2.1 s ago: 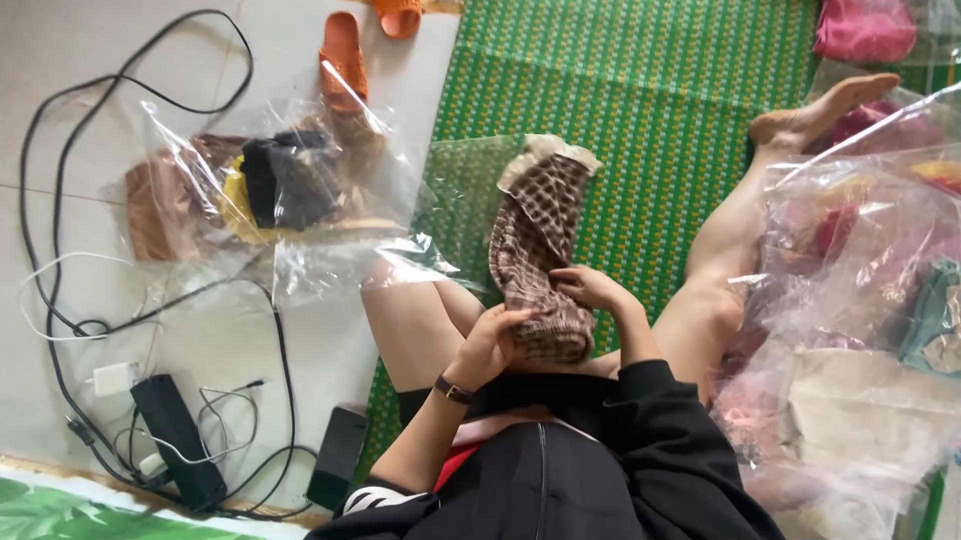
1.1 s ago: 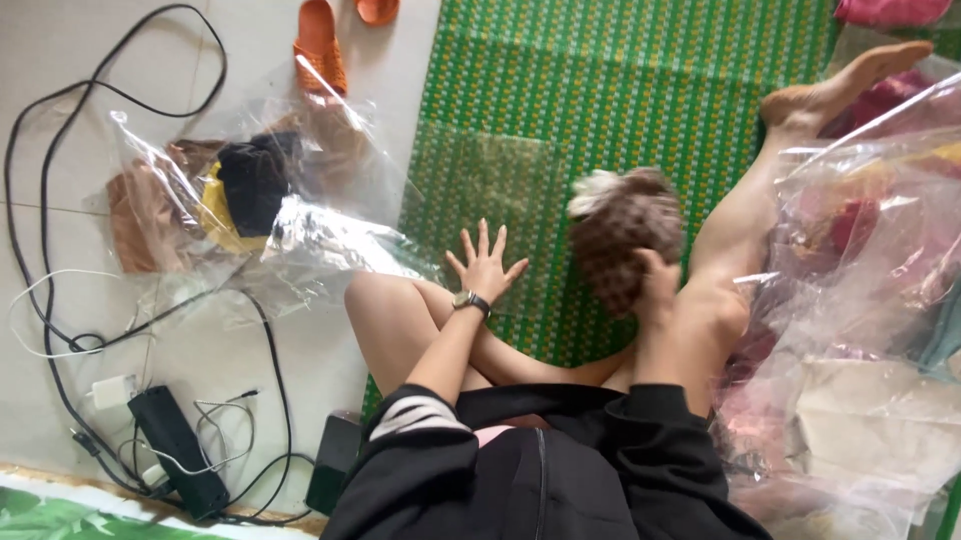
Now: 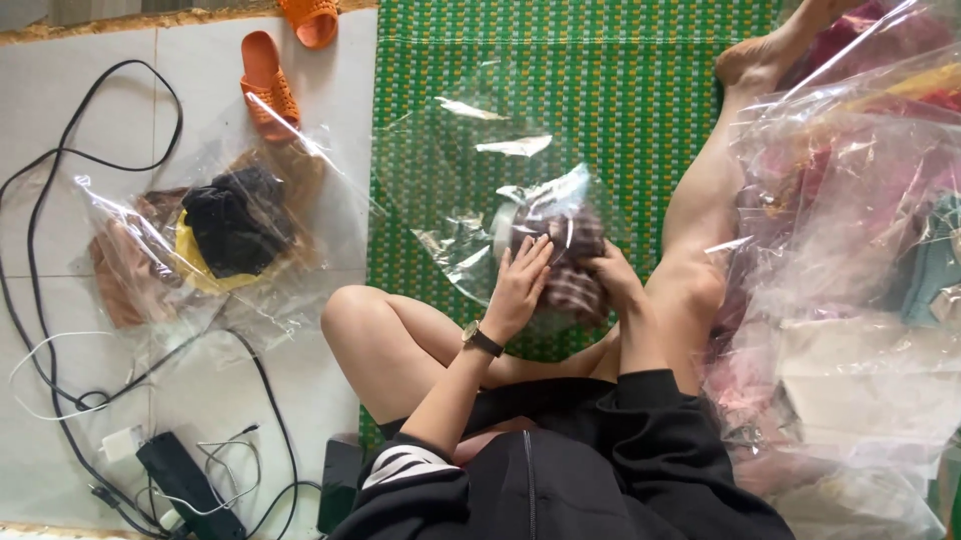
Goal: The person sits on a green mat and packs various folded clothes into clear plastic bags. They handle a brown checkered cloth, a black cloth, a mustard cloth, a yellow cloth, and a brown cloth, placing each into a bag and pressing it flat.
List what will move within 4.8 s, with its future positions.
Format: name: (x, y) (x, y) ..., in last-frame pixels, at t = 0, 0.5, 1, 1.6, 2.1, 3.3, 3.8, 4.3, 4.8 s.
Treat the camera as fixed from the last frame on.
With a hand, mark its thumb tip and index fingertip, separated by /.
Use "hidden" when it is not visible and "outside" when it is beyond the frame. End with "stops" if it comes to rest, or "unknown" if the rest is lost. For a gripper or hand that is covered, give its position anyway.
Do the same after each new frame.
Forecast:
brown checkered cloth: (559, 258) (500, 158) (488, 148) (488, 148) (488, 148) (507, 221) stops
clear plastic bag: (483, 202) (501, 183) (519, 183) (519, 200) (501, 198) (509, 218) stops
left hand: (550, 271)/(555, 242) (579, 298)/(590, 266) (562, 299)/(565, 280) (454, 282)/(477, 258) (421, 239)/(423, 236) (428, 250)/(432, 263) (459, 232)/(459, 213) (521, 202)/(510, 174) (519, 204)/(509, 175)
right hand: (572, 271)/(568, 257) (502, 160)/(505, 158) (564, 324)/(571, 331) (614, 209)/(610, 207) (606, 238)/(600, 214) (600, 212)/(609, 206) (506, 212)/(512, 178) (516, 209)/(513, 177) (516, 208)/(510, 176)

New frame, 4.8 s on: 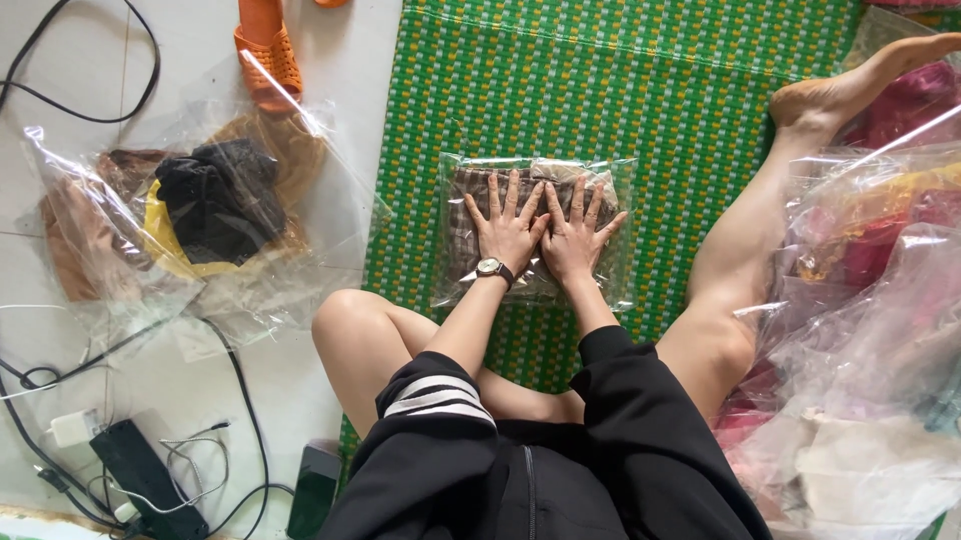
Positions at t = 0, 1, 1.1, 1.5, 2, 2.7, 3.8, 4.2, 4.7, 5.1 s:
brown checkered cloth: (533, 224) (533, 224) (533, 224) (533, 224) (533, 224) (533, 224) (533, 224) (533, 224) (532, 242) (854, 169)
clear plastic bag: (535, 229) (535, 229) (535, 229) (535, 229) (535, 229) (535, 229) (535, 229) (535, 229) (533, 245) (842, 185)
left hand: (550, 219)/(544, 186) (549, 217)/(542, 186) (551, 210)/(542, 180) (531, 205)/(526, 175) (479, 195)/(466, 165) (529, 256)/(519, 223) (524, 209)/(520, 179) (485, 195)/(465, 166) (479, 237)/(458, 208) (475, 232)/(461, 216)
right hand: (545, 221)/(545, 187) (546, 221)/(544, 188) (547, 217)/(544, 184) (536, 205)/(547, 176) (600, 201)/(621, 176) (542, 254)/(559, 224) (539, 205)/(555, 177) (624, 206)/(651, 183) (579, 246)/(593, 255) (780, 328)/(787, 290)

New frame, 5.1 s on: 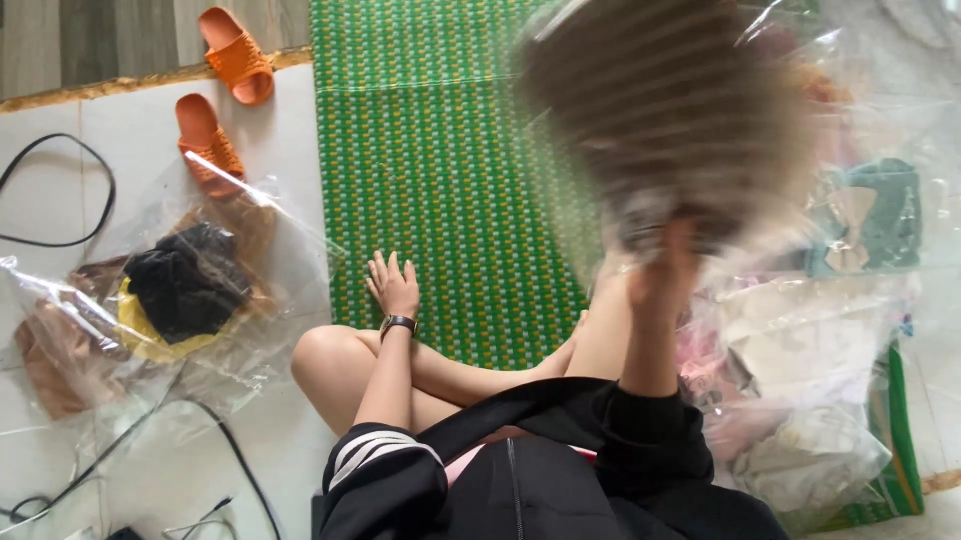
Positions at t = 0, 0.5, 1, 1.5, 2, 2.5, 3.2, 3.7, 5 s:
black cloth: (188, 282) (188, 282) (188, 282) (188, 282) (188, 282) (276, 256) (294, 247) (382, 182) (447, 273)
clear plastic bag: hidden hidden (139, 309) (139, 309) (139, 299) (330, 282) (369, 259) (343, 218) (328, 197)
left hand: (410, 263)/(395, 253) (418, 271)/(396, 251) (451, 218)/(454, 203) (237, 273)/(233, 303) (247, 276)/(244, 277) (493, 282)/(488, 274) (247, 279)/(238, 288) (337, 198)/(341, 199) (346, 292)/(343, 291)
right hand: (667, 252)/(657, 218) (654, 228)/(638, 224) (442, 323)/(415, 326) (442, 340)/(442, 328) (459, 321)/(454, 321) (526, 269)/(517, 269) (478, 287)/(485, 266) (502, 265)/(492, 260) (479, 294)/(462, 264)

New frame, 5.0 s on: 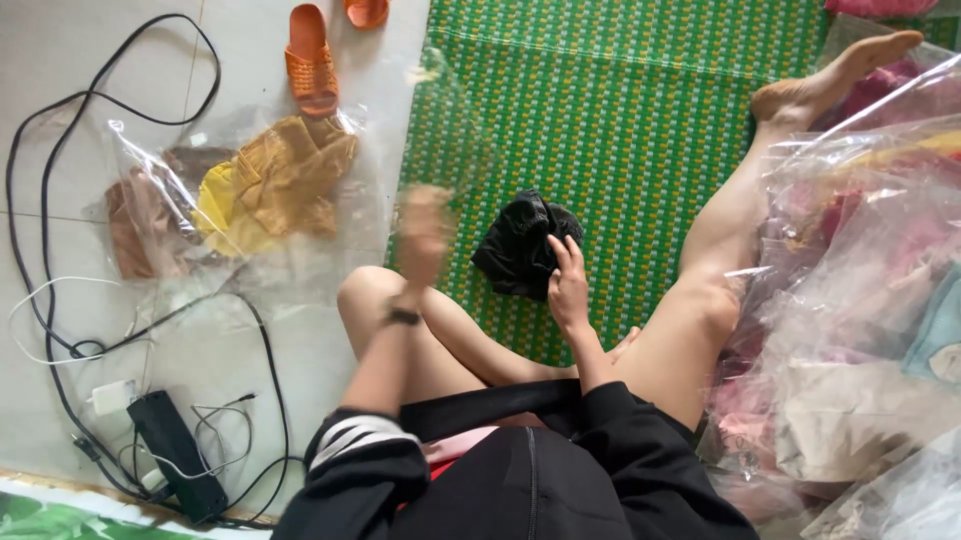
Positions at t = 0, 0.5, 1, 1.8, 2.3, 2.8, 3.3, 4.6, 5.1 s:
black cloth: (526, 245) (544, 274) (560, 183) (556, 202) (560, 209) (549, 216) (577, 217) (645, 225) (657, 228)
clear plastic bag: (446, 135) (455, 106) (455, 106) (455, 106) (455, 106) (455, 106) (455, 106) (502, 145) (504, 145)
left hand: (423, 236)/(421, 234) (523, 238)/(537, 227) (504, 155)/(517, 139) (502, 270)/(509, 245) (564, 303)/(565, 293) (535, 257)/(531, 254) (497, 242)/(475, 227) (518, 254)/(526, 226) (546, 247)/(549, 224)
right hand: (555, 273)/(548, 238) (575, 274)/(556, 254) (665, 188)/(686, 186) (556, 289)/(559, 277) (633, 242)/(655, 236) (582, 132)/(595, 127) (534, 243)/(559, 214) (582, 259)/(612, 215) (683, 239)/(698, 231)

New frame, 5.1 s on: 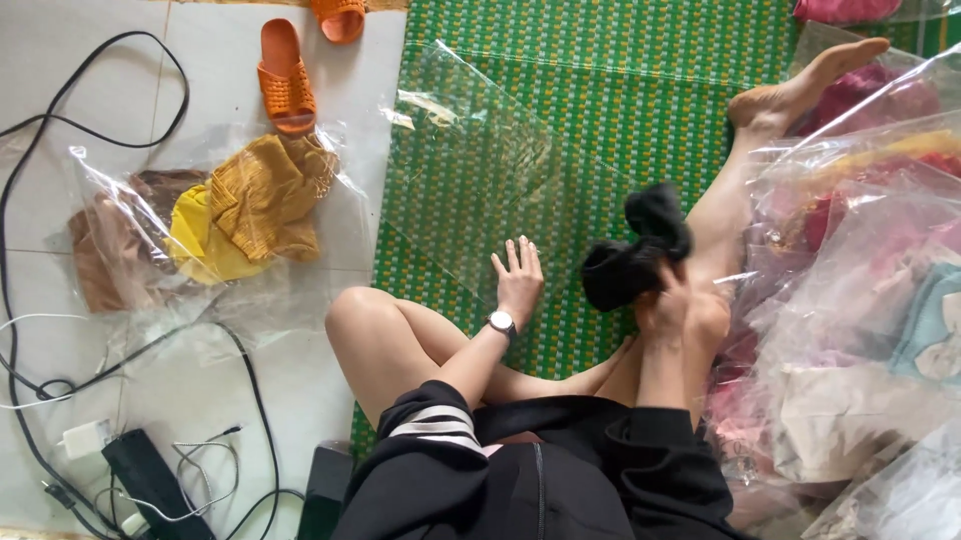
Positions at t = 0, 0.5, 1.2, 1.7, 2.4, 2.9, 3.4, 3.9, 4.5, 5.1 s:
black cloth: (638, 249) (679, 250) (552, 247) (546, 236) (525, 206) (533, 224) (538, 189) (542, 211) (534, 207) (503, 214)
clear plastic bag: (488, 172) (495, 169) (507, 162) (500, 149) (489, 156) (494, 156) (531, 232) (538, 233) (539, 249) (518, 277)
left hand: (529, 267)/(531, 244) (541, 247)/(531, 230) (554, 265)/(567, 242) (526, 257)/(533, 232) (545, 297)/(531, 259) (541, 285)/(540, 281) (563, 386)/(575, 364) (545, 382)/(542, 390) (459, 261)/(441, 236) (426, 269)/(440, 246)
right hand: (663, 259)/(677, 250) (696, 262)/(729, 234) (538, 280)/(537, 251) (542, 249)/(543, 229) (533, 247)/(517, 208) (536, 258)/(519, 225) (532, 213)/(529, 182) (566, 380)/(555, 378) (629, 249)/(660, 208) (616, 293)/(605, 247)

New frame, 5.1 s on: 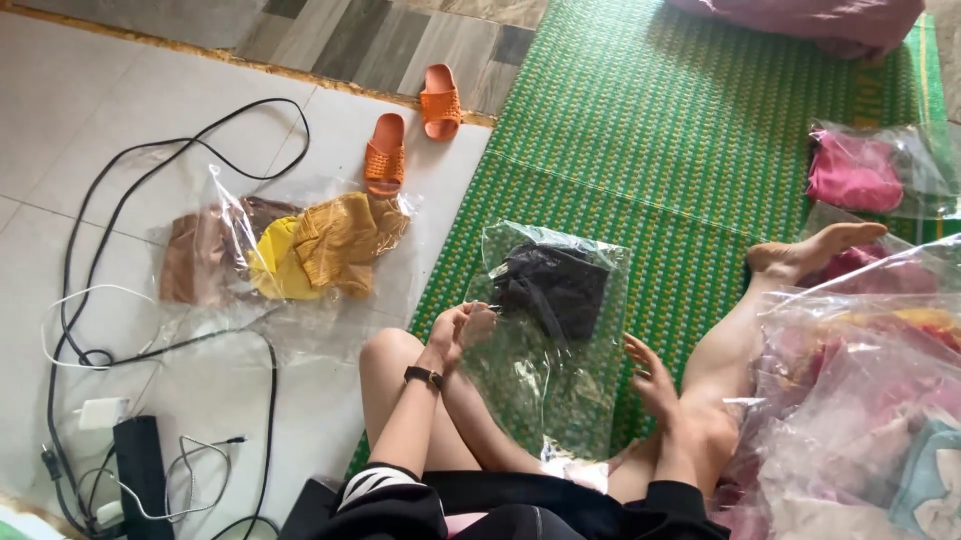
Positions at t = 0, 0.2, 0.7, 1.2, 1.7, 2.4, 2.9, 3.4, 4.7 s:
black cloth: (550, 287) (551, 289) (556, 301) (568, 313) stops
clear plastic bag: (548, 345) (546, 343) (553, 302) (564, 306) (562, 319) stops
left hand: (468, 321)/(484, 304) (479, 315)/(477, 310) (463, 315)/(460, 316) (481, 318)/(477, 327) (508, 320)/(503, 303) (566, 313)/(559, 282) (565, 311)/(558, 283) (569, 307)/(559, 280) (500, 274)/(487, 250)
right hand: (630, 382)/(626, 339) (608, 396)/(605, 346) (630, 358)/(621, 369) (635, 367)/(653, 363) (556, 312)/(575, 288) (555, 313)/(568, 283) (551, 310)/(568, 284) (553, 308)/(569, 283) (637, 320)/(673, 313)

